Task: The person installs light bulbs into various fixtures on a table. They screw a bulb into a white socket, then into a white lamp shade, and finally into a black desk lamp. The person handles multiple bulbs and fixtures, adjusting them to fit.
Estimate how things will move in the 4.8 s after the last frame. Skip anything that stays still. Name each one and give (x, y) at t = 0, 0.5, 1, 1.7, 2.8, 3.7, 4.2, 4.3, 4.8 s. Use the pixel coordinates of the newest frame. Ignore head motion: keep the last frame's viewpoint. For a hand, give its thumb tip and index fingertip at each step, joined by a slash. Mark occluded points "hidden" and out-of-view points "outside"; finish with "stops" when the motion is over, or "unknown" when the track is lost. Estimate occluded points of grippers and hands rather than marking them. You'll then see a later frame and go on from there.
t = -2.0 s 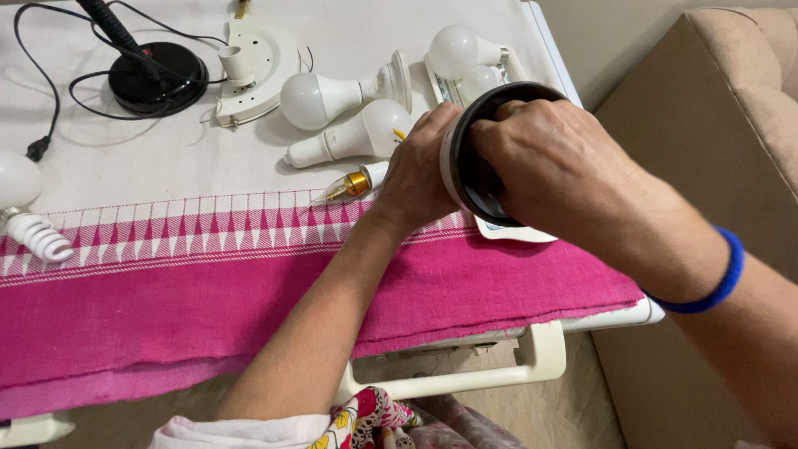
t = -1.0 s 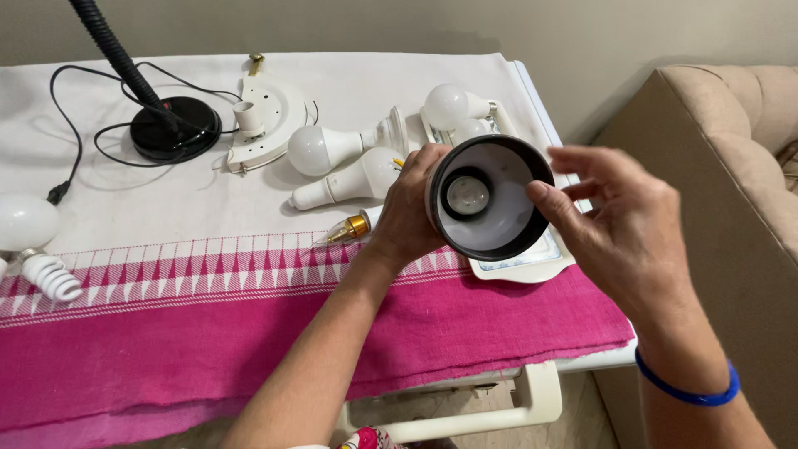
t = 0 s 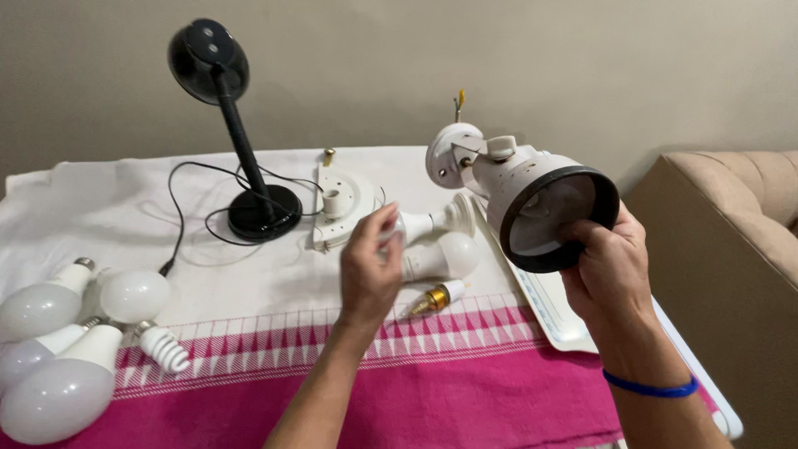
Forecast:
white spotlight fixture with black rim: (524, 193) (485, 148) (435, 145) (412, 167) stops
small clear bulb: (534, 202) (503, 156) (437, 149) hidden hidden hidden hidden hidden hidden
white semicircular fixture with brass clip: (342, 205) (342, 205) (342, 205) (342, 205) (335, 201) (355, 199) (359, 252) (362, 257) (420, 285)
left hand: (400, 232)/(397, 205) (376, 228)/(382, 240) (400, 152)/(412, 166) (407, 168)/(409, 170) (319, 236)/(309, 233) (319, 206)/(359, 215) (366, 267)/(417, 275) (394, 280)/(425, 283) (476, 292)/(486, 282)
right hand: (566, 226)/(566, 194) (530, 165)/(522, 137) (469, 153)/(457, 133) (427, 185)/(414, 160) (331, 225)/(334, 198) (363, 229)/(370, 184) (422, 296)/(402, 263) (430, 296)/(409, 267) (540, 262)/(533, 232)

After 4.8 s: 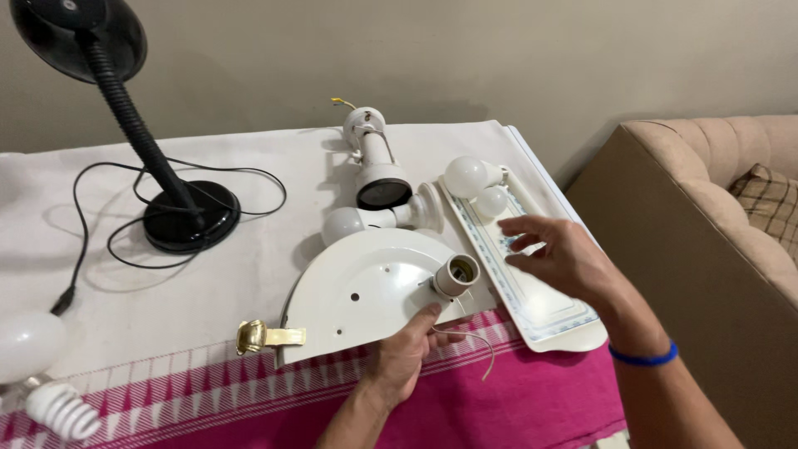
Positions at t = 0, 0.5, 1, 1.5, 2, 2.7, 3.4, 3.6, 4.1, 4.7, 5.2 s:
white semicircular fixture with brass clip: (374, 293) (407, 313) (399, 304) (396, 260) (405, 245) (410, 247) (401, 236) stops
large white LED bulb: (471, 176) (471, 176) (461, 172) (542, 100) (615, 188) (569, 190) (567, 188) (568, 192) (561, 194) (563, 194) (570, 212)
left hand: (438, 301)/(449, 286) (452, 297)/(461, 281) (448, 298)/(457, 284) (449, 262)/(454, 249) (454, 262)/(447, 249) (457, 262)/(461, 254) (447, 254)/(451, 252) (444, 253)/(446, 248) (442, 255)/(443, 248) (437, 251)/(440, 245) (438, 253)/(434, 242)
right hand: (509, 262)/(500, 227) (478, 190)/(472, 146) (460, 202)/(444, 149) (517, 123)/(558, 62) (642, 211)/(639, 123) (578, 213)/(585, 125) (566, 232)/(582, 122) (570, 231)/(582, 123) (561, 230)/(580, 128) (575, 229)/(585, 128) (582, 256)/(576, 146)

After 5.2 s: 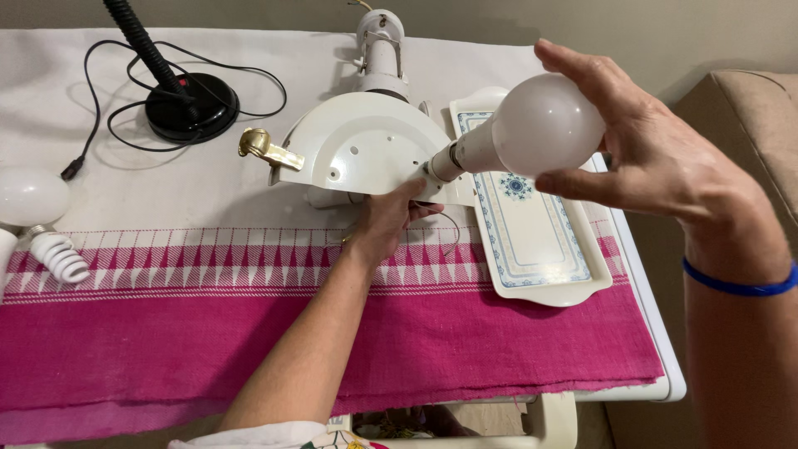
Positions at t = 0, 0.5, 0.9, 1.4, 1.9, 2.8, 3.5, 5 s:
white semicircular fixture with brass clip: (368, 147) (364, 162) (348, 164) (361, 164) (369, 162) (373, 159) (365, 163) (385, 168)
large white LED bulb: (534, 128) (514, 118) (491, 107) (497, 91) (500, 87) (497, 79) (508, 89) (525, 116)
left hand: (421, 179)/(423, 170) (420, 191)/(427, 187) (407, 192)/(414, 185) (419, 192)/(424, 184) (429, 191)/(436, 180) (434, 190)/(441, 176) (428, 186)/(428, 173) (439, 209)/(442, 197)
right hand: (536, 178)/(552, 50) (511, 167)/(530, 24) (478, 158)/(506, 18) (457, 165)/(460, 130) (451, 160)/(469, 121) (451, 154)/(474, 115) (451, 145)/(478, 122) (478, 172)/(490, 143)

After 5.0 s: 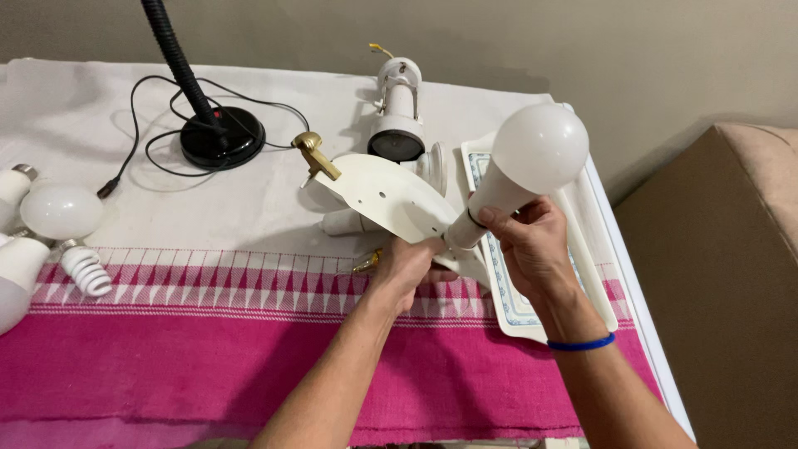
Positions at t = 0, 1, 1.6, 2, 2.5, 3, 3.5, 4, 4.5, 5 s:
white semicircular fixture with brass clip: (397, 202) (398, 205) (399, 194) (400, 193) (402, 191) (404, 187) (394, 182) (381, 192) (380, 186) (371, 189)
large white LED bulb: (529, 161) (510, 157) (523, 151) (528, 154) (523, 142) (526, 137) (525, 138) (510, 142) (515, 120) (500, 123)
left hand: (446, 243)/(450, 231) (442, 230)/(449, 231) (445, 222)/(450, 219) (446, 224)/(451, 225) (447, 217)/(455, 215) (449, 211)/(456, 212) (447, 211)/(448, 211) (437, 214)/(440, 212) (435, 204)/(437, 199) (424, 205)/(428, 203)
right hand: (484, 211)/(496, 184) (499, 209)/(488, 164) (490, 207)/(494, 154) (484, 208)/(493, 158) (520, 211)/(508, 150) (509, 198)/(502, 150) (492, 206)/(484, 167) (463, 204)/(469, 167) (467, 197)/(473, 159) (455, 195)/(454, 163)

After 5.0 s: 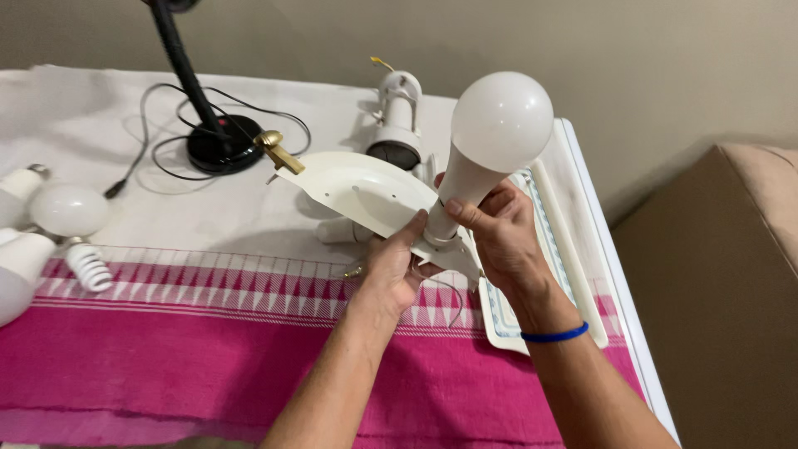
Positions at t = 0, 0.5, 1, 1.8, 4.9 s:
white semicircular fixture with brass clip: (372, 197) (216, 203) (200, 214) (245, 228) (208, 245)
large white LED bulb: (494, 137) (347, 161) (305, 210) (301, 174) (215, 147)
black gooseneck desk lamp: (185, 75) (185, 75) (185, 75) (185, 75) (260, 202)
left hand: (423, 214)/(427, 212) (283, 206)/(306, 228) (254, 213)/(260, 239) (275, 213)/(282, 208) (260, 334)/(255, 315)
right hand: (450, 205)/(451, 174) (298, 250)/(315, 201) (233, 255)/(248, 232) (267, 221)/(285, 199) (456, 60)/outside

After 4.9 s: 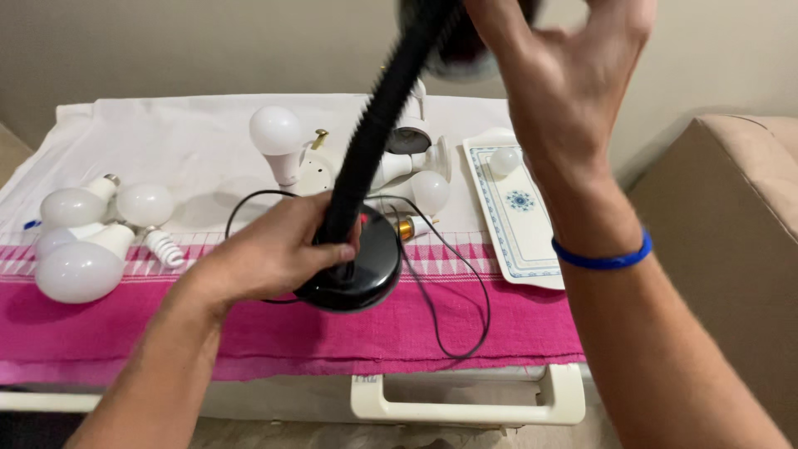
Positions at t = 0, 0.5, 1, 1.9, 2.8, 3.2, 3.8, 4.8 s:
black gooseneck desk lamp: (378, 125) (370, 160) (305, 198) (401, 264) (402, 246) (408, 257) (391, 261) (394, 261)
small white LED bulb: (505, 161) (505, 161) (505, 161) (505, 161) (505, 161) (516, 168) (456, 131) (293, 166)
left hand: (354, 252)/(349, 240) (350, 277)/(360, 262) (349, 180)/(262, 112) (359, 203)/(329, 164) (352, 171)/(326, 145) (350, 175)/(324, 143) (343, 187)/(312, 157) (336, 184)/(316, 156)
right hand: (501, 18)/outside (525, 96)/(545, 48) (329, 91)/outside (459, 178)/(452, 152) (534, 182)/(537, 151) (499, 187)/(512, 160) (476, 179)/(464, 124) (339, 193)/(304, 154)

